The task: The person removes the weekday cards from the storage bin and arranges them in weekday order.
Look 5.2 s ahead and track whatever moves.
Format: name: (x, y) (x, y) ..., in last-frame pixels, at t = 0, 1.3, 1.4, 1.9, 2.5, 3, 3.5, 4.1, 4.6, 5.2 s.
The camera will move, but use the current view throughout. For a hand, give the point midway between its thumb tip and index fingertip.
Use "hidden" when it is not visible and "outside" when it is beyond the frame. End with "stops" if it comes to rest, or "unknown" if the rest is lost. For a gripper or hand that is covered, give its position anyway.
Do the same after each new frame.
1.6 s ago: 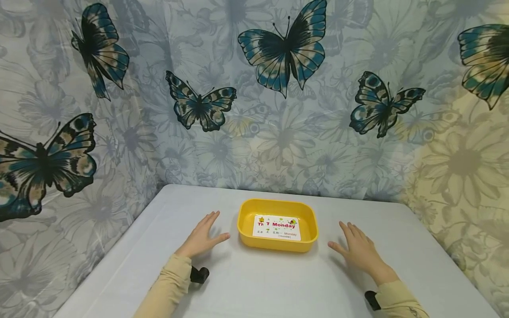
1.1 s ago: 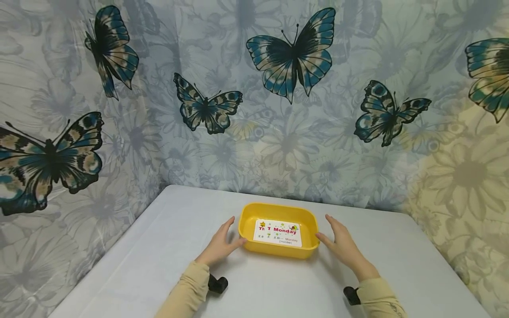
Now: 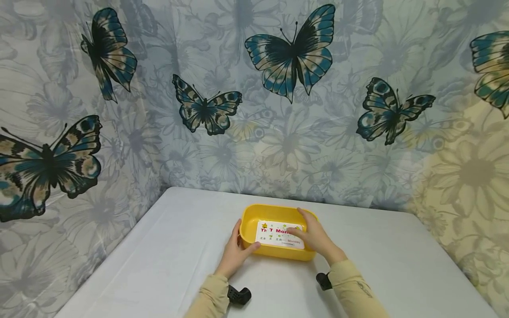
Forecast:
white Monday card: (287, 237) (287, 237) (287, 237) (286, 236) (285, 236) (285, 236) (284, 231) (293, 222) (313, 217) (342, 228)
right hand: (299, 219) (296, 228) (297, 229) (300, 232) (299, 239) (299, 236) (298, 227) (309, 214) (337, 213) (366, 225)

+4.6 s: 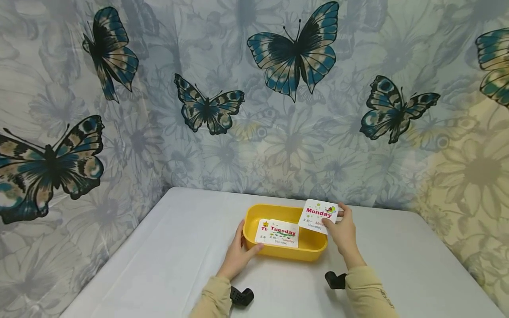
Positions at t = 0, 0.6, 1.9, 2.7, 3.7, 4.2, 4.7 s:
white Monday card: (318, 216) (347, 228) (339, 240) stops
right hand: (341, 212) (371, 224) (357, 237) (356, 237) (342, 215) (319, 209) (304, 213)

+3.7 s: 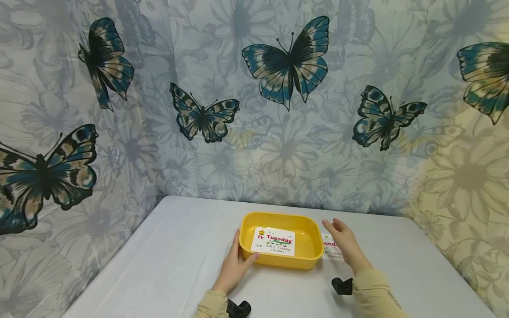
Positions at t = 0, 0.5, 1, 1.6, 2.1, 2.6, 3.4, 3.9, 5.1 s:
right hand: (337, 221) (315, 215) (300, 219) (296, 223) (296, 229) (294, 233) (293, 239) (294, 241) (299, 231)

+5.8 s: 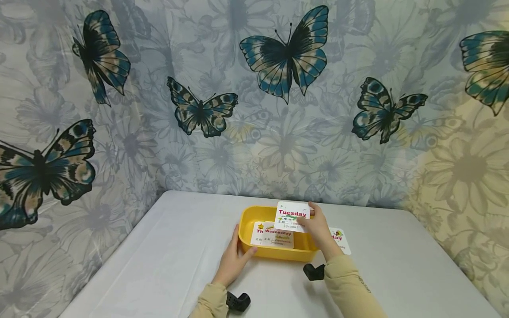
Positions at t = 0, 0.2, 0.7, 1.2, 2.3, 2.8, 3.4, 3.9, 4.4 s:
white Tuesday card: (292, 216) (307, 212) (348, 226) (366, 238) (364, 241) (363, 242) stops
right hand: (312, 211) (328, 207) (369, 219) (387, 232) (385, 238) unknown

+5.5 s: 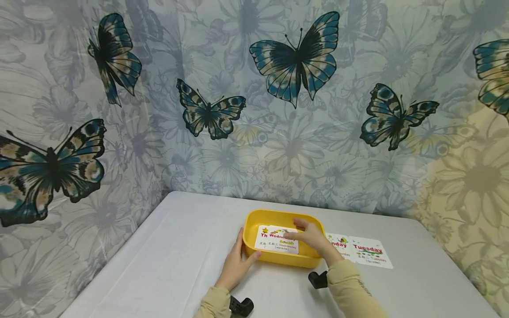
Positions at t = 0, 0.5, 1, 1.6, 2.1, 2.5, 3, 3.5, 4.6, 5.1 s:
white Wednesday card: (283, 240) (283, 240) (283, 240) (283, 240) (284, 240) (284, 240) (285, 234) (289, 229) (376, 238) (403, 251)
right hand: (296, 227) (295, 234) (297, 236) (297, 240) (298, 242) (299, 240) (301, 230) (303, 222) (403, 239) (430, 250)

